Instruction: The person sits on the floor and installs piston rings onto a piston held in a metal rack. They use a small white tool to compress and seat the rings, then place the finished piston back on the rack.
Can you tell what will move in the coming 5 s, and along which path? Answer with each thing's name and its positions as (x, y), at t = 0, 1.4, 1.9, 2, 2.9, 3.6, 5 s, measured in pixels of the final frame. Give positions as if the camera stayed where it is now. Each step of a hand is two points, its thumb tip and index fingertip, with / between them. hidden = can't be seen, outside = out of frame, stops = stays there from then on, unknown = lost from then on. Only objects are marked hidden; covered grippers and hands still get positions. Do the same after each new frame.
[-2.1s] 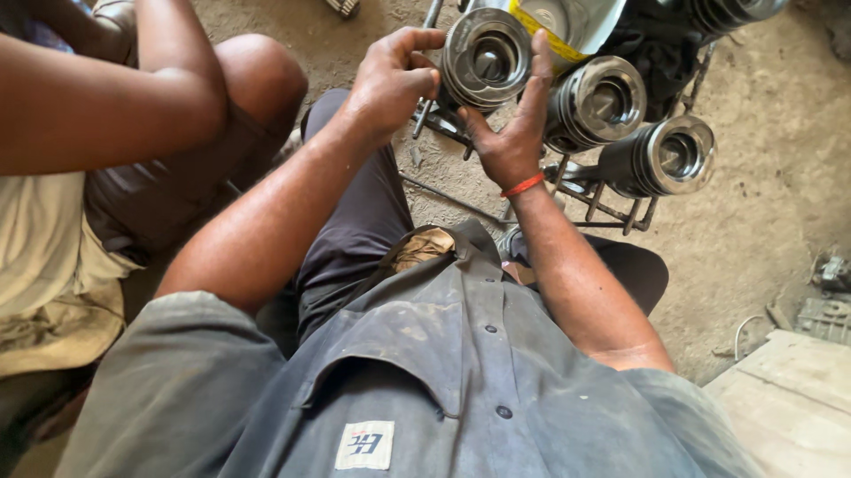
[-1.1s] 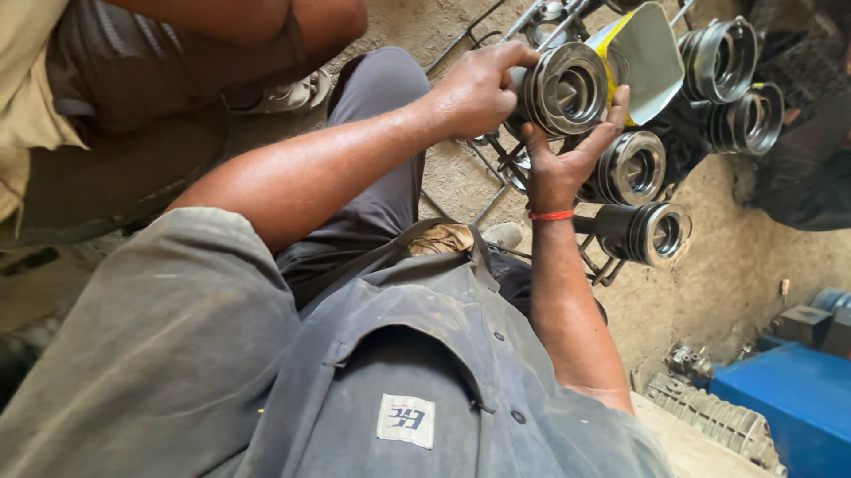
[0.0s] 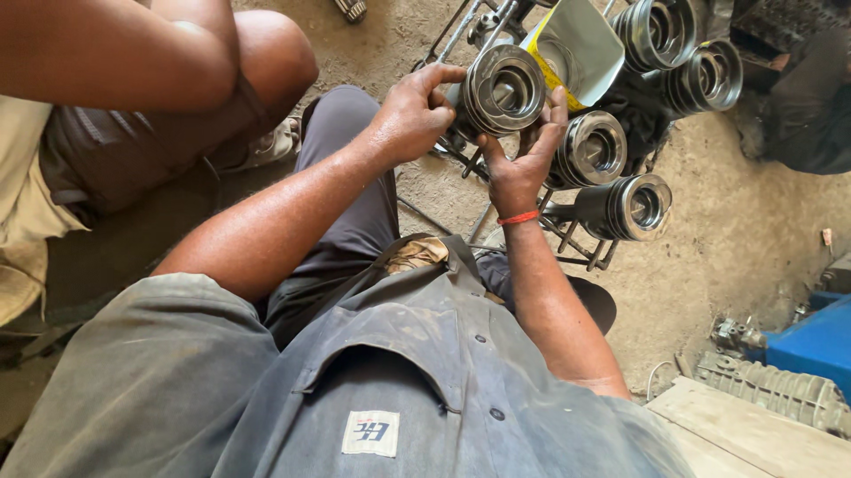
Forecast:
thin metal piston ring: hidden hidden hidden hidden (476, 155) (527, 219) (684, 320)
left hand: (444, 113)/(462, 76) (450, 123)/(464, 58) (453, 125)/(463, 61) (453, 123)/(464, 60) (446, 120)/(464, 85) (490, 197)/(492, 193) (638, 289)/(646, 283)
right hand: (475, 138)/(560, 88) (475, 128)/(552, 85) (473, 128)/(549, 87) (472, 128)/(549, 86) (512, 189)/(498, 181) (562, 251)/(553, 250) (706, 349)/(714, 340)

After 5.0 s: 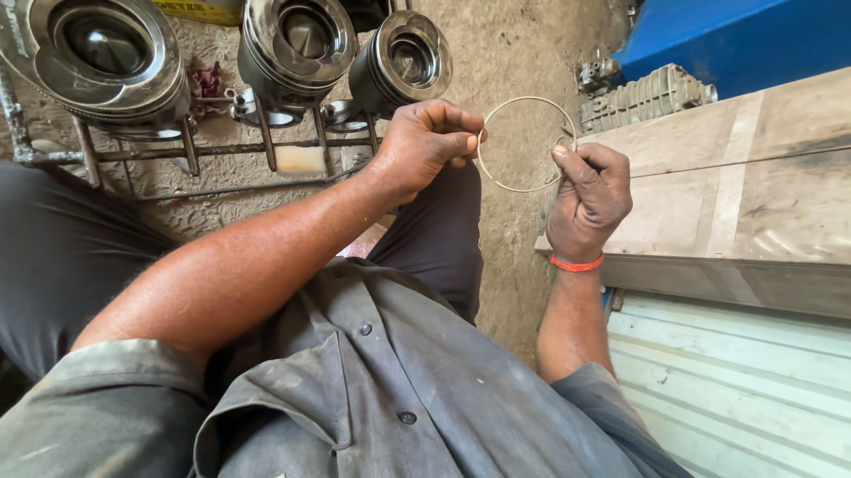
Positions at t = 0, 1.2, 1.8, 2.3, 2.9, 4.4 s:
steel piston with connecting rod: (109, 56) (109, 56) (109, 56) (101, 35) (106, 44) (109, 41)
thin metal piston ring: (527, 143) (103, 45) (101, 51) (106, 44) (112, 53) hidden
left hand: (474, 139)/(478, 126) (52, 78)/(29, 80) (125, 117)/(11, 55) (124, 112)/outside (123, 120)/outside outside
right hand: (558, 160)/(558, 150) (168, 30)/outside (137, 115)/(150, 13) (140, 108)/outside (160, 106)/outside (150, 108)/(179, 11)

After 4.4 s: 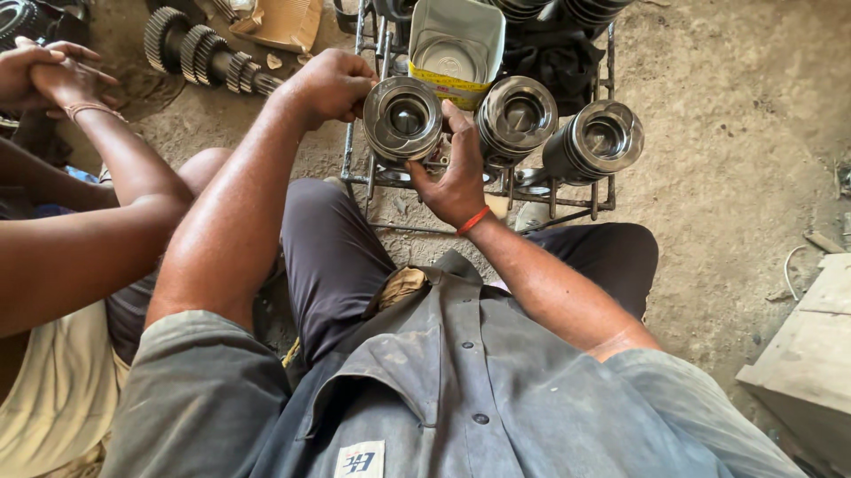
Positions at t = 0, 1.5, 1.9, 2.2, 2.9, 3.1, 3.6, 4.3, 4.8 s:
steel piston with connecting rod: (402, 121) (403, 119) (403, 119) (394, 123) (381, 129) (383, 128) (387, 128) (383, 127) (393, 125)
left hand: (373, 87)/(373, 94) (368, 122)/(366, 115) (364, 99)/(362, 110) (377, 82)/(371, 94) (362, 86)/(353, 103) (363, 86)/(358, 103) (365, 85)/(359, 102) (355, 91)/(355, 101) (355, 107)/(359, 110)

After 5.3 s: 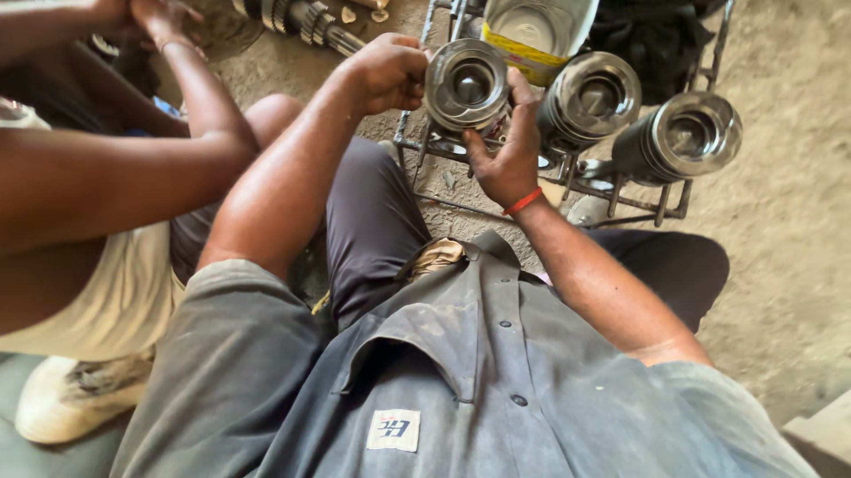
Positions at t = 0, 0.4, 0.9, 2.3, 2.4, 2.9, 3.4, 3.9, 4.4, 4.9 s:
left hand: (436, 64)/(431, 66) (427, 70)/(428, 71) (427, 85)/(429, 89) (465, 39)/(459, 51) (465, 39)/(462, 49) (454, 45)/(456, 46) (449, 52)/(458, 50) (442, 67)/(455, 53) (443, 71)/(449, 57) (440, 80)/(439, 68)
right hand: (467, 130)/(514, 71) (468, 128)/(509, 62) (492, 117)/(496, 36) (501, 113)/(528, 72) (499, 114)/(528, 73) (504, 109)/(523, 69) (497, 115)/(521, 71) (490, 123)/(526, 70) (484, 136)/(516, 107) (484, 135)/(497, 127)

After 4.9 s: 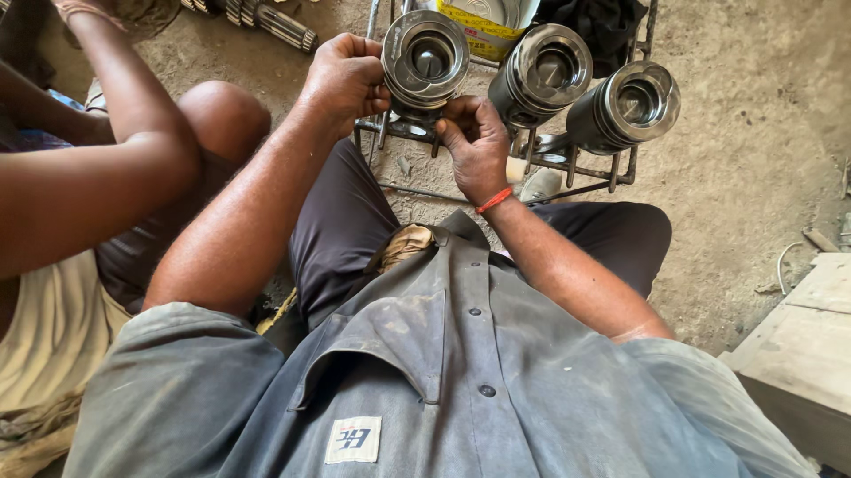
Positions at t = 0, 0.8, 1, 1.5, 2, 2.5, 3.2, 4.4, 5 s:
steel piston with connecting rod: (424, 61) (426, 60) (423, 61) (398, 76) (380, 68) (383, 62) (385, 61) (387, 61) (380, 60)
left hand: (383, 66)/(381, 53) (407, 106)/(380, 65) (420, 111)/(379, 69) (395, 138)/(364, 81) (393, 113)/(327, 50) (391, 110)/(321, 38) (387, 102)/(328, 39) (346, 92)/(340, 41) (335, 90)/(340, 59)
right hand: (436, 124)/(448, 114) (461, 104)/(471, 55) (457, 97)/(464, 46) (439, 101)/(438, 56) (411, 96)/(430, 53) (414, 99)/(436, 50) (415, 97)/(440, 51) (426, 95)/(439, 51) (424, 92)/(438, 54)

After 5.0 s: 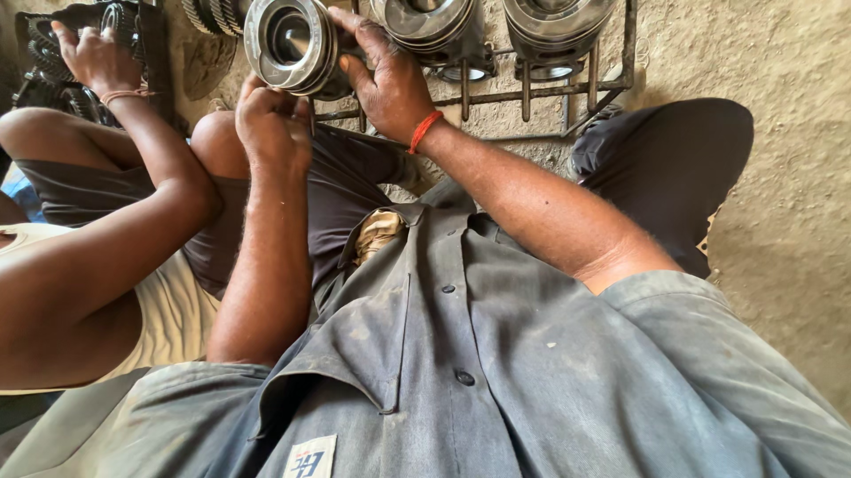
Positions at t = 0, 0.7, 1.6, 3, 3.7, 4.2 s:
left hand: (278, 91)/(273, 57) (276, 77)/(284, 80) (274, 82)/(269, 73) (344, 76)/(236, 36) (341, 85)/(229, 43) (321, 103)/(264, 48)
right hand: (342, 62)/(335, 12) (345, 44)/(339, 15) (340, 57)/(333, 5) (348, 66)/(331, 0) (350, 70)/outside (354, 65)/(332, 2)

